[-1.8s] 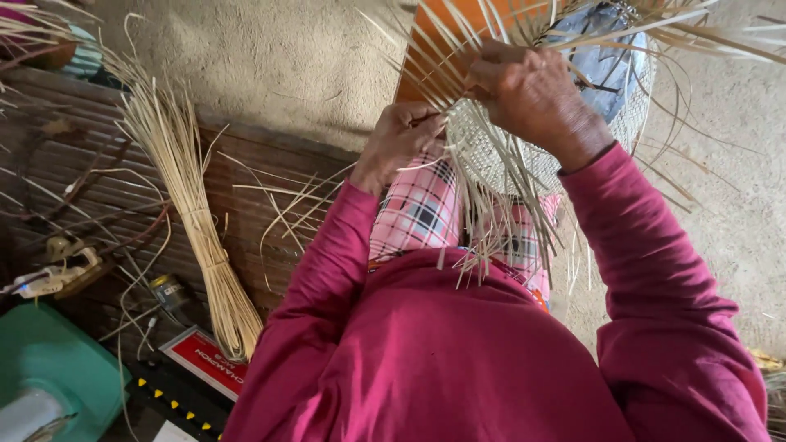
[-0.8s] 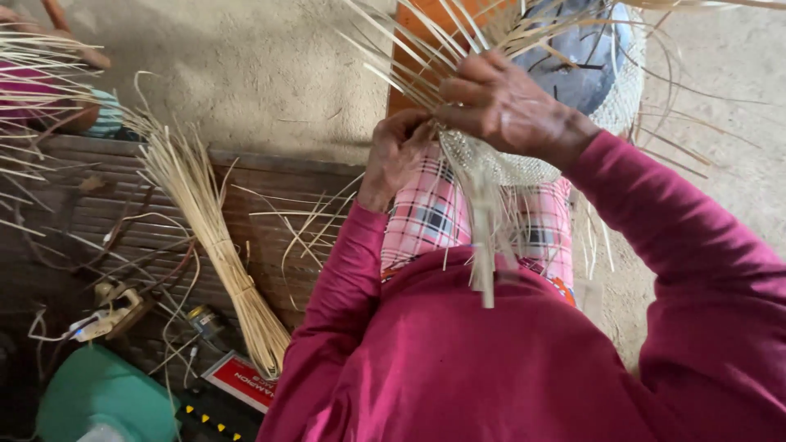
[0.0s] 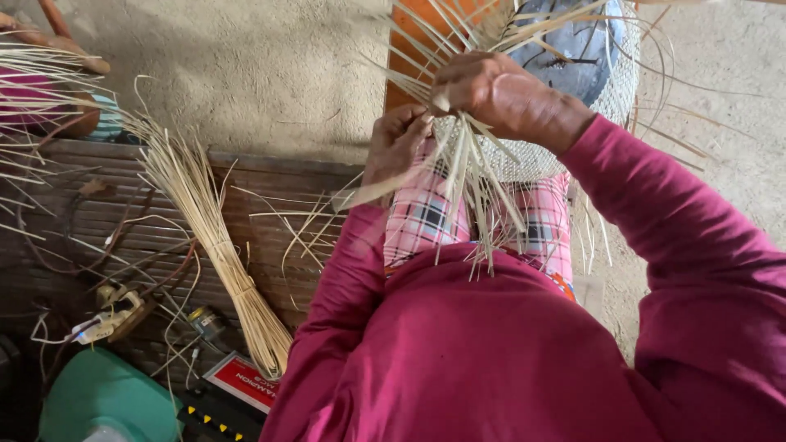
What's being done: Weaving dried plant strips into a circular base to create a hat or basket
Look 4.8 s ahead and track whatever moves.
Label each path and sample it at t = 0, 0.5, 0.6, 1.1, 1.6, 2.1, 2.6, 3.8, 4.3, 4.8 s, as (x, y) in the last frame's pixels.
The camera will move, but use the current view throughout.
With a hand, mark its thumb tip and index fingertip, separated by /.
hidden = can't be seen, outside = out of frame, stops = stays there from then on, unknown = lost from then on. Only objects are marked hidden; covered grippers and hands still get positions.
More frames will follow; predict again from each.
partly woven straw hat on a mold: (538, 88) (535, 87) (533, 87) (538, 81) (544, 83) (543, 85) (536, 83) (525, 86) (516, 89) (514, 83)
left hand: (430, 120)/(435, 124) (411, 115)/(428, 113) (430, 118)/(433, 119) (438, 117)/(442, 111) (439, 110)/(438, 101) (443, 101)/(449, 102) (440, 94)/(441, 82) (445, 91)/(448, 90) (445, 85)/(447, 79) (445, 72)/(455, 67)
right hand: (452, 99)/(446, 108) (434, 106)/(440, 110) (441, 110)/(442, 114) (443, 100)/(451, 106) (449, 82)/(452, 83) (443, 81)/(435, 64) (432, 63)/(433, 54) (444, 71)/(448, 79) (452, 68)/(456, 80) (442, 62)/(461, 52)

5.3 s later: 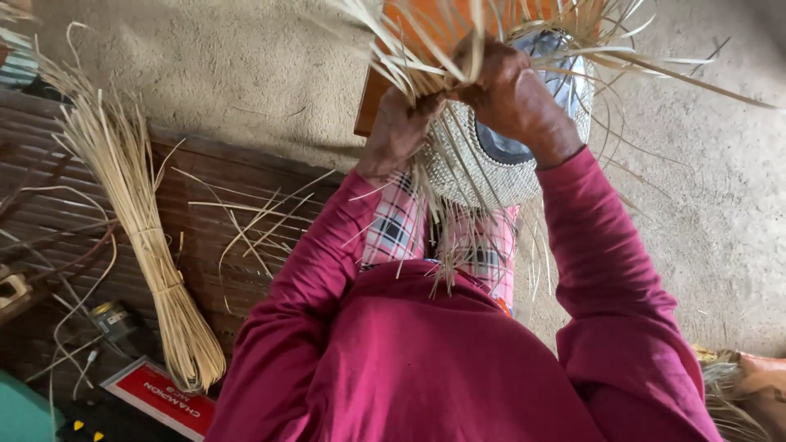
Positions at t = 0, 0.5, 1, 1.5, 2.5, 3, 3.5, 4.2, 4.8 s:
left hand: (439, 93)/(443, 97) (443, 93)/(449, 95) (449, 92)/(456, 85) (456, 86)/(462, 82) (467, 84)/(467, 74) (456, 92)/(457, 86) (478, 82)/(465, 85) (467, 78)/(463, 79) (457, 79)/(448, 84)
right hand: (442, 85)/(449, 74) (456, 82)/(469, 87) (454, 82)/(460, 57) (464, 64)/(459, 60) (473, 56)/(470, 61) (486, 66)/(463, 72) (482, 62)/(494, 70) (482, 84)/(491, 104) (502, 159)/(491, 154)

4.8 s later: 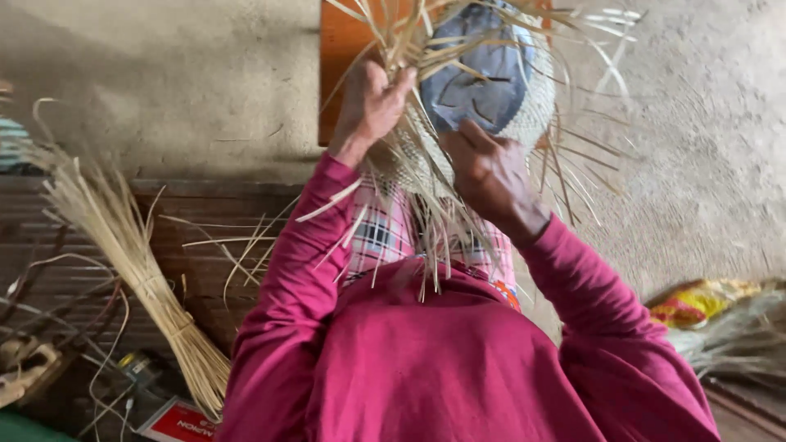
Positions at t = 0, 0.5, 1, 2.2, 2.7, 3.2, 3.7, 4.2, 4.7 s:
partly woven straw hat on a mold: (464, 96) (472, 98) (472, 100) (476, 101) (458, 113) (463, 116) (469, 111) (476, 107) (474, 115)
left hand: (411, 72)/(404, 78) (408, 65)/(415, 66) (408, 63)/(409, 63) (424, 97)/(409, 118) (360, 123)/(362, 147) (354, 190)/(334, 205) (390, 148)/(394, 137) (386, 151)/(380, 164) (389, 156)/(386, 163)
right hand: (463, 148)/(451, 145) (533, 190)/(526, 195) (538, 205)/(533, 216) unknown

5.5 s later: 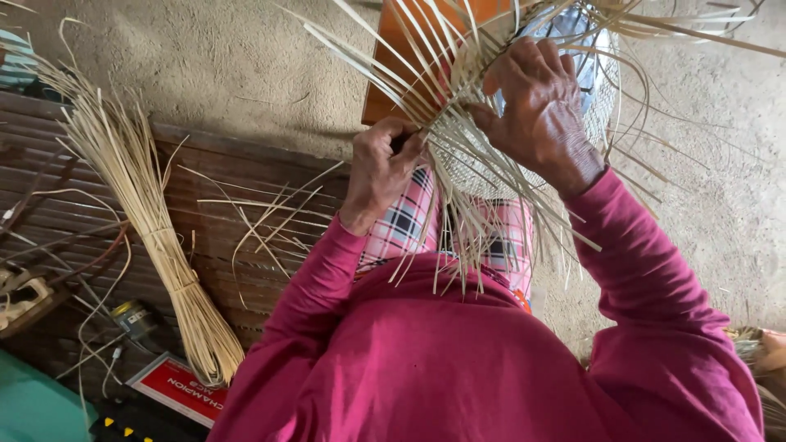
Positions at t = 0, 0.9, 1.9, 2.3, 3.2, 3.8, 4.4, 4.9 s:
left hand: (424, 137)/(416, 144) (412, 133)/(413, 108) (413, 133)/(412, 123) (418, 123)/(423, 124) (407, 116)/(409, 123) (428, 109)/(438, 103) (432, 114)/(434, 97) (440, 102)/(443, 86)
right hand: (469, 96)/(501, 97) (431, 88)/(427, 95) (401, 101)/(418, 107) (428, 117)/(432, 124) (415, 93)/(413, 84) (427, 96)/(439, 76) (436, 93)/(433, 78) (446, 87)/(447, 67)

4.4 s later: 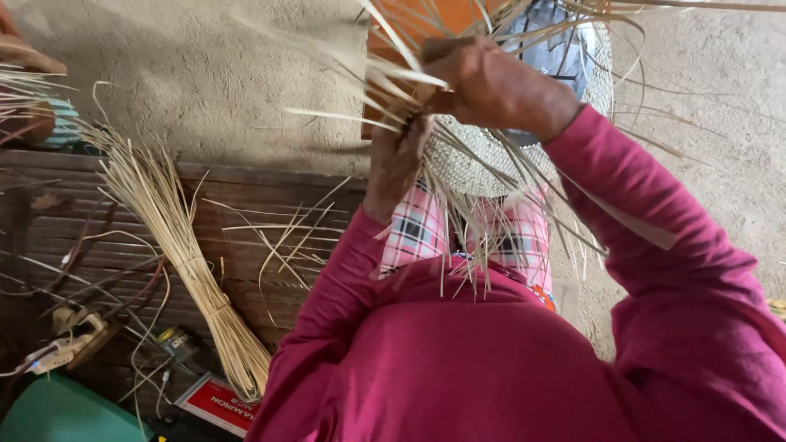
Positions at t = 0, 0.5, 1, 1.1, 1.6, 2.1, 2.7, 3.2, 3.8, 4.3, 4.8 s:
partly woven straw hat on a mold: (517, 98) (520, 101) (520, 98) (516, 96) (516, 96) (517, 96) (481, 90) (492, 95) (499, 106) stops
left hand: (428, 123)/(428, 107) (433, 111)/(434, 95) (436, 108)/(432, 105) (431, 103)/(430, 115) (430, 98)/(434, 99) (410, 94)/(430, 76) (401, 87)/(403, 83) (409, 80)/(421, 79) (363, 109)/(364, 123) (223, 283)/(186, 289) (254, 267)/(249, 261)
right hand: (428, 103)/(422, 89) (437, 95)/(434, 77) (422, 68)/(420, 77) (421, 73)/(436, 72) (452, 89)/(459, 103) (470, 136)/(470, 144) (556, 176)/(549, 177) (541, 203)/(542, 219) (578, 252)/(576, 271) (323, 305)/(283, 295) (392, 288)/(377, 284)

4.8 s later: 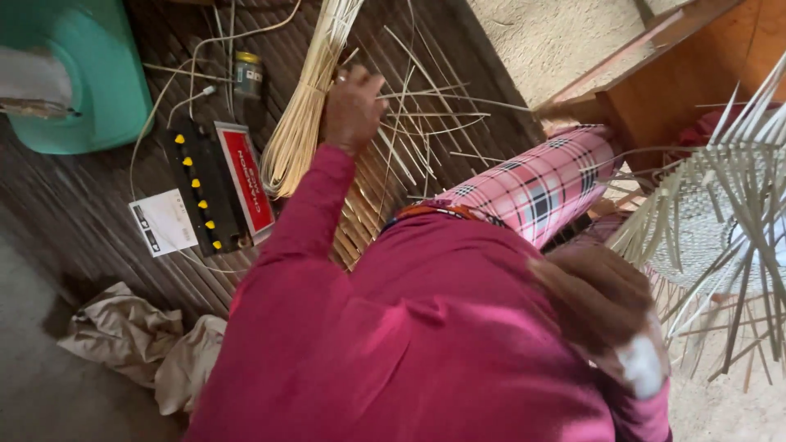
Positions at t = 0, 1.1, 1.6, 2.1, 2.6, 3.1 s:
single loose dried plant strip: (445, 96) (412, 83) (425, 74) (440, 110) stops
left hand: (378, 93)/(378, 83) (341, 97)/(334, 106) (344, 107)/(344, 110) (336, 91)/(337, 92) (369, 99)/(373, 94) (427, 148)/(397, 167)
right hand: (535, 283)/(531, 269) (627, 380)/(633, 365) (619, 383)/(626, 363) (632, 376)/(642, 358) (647, 383)/(657, 368) (643, 380)/(657, 365)

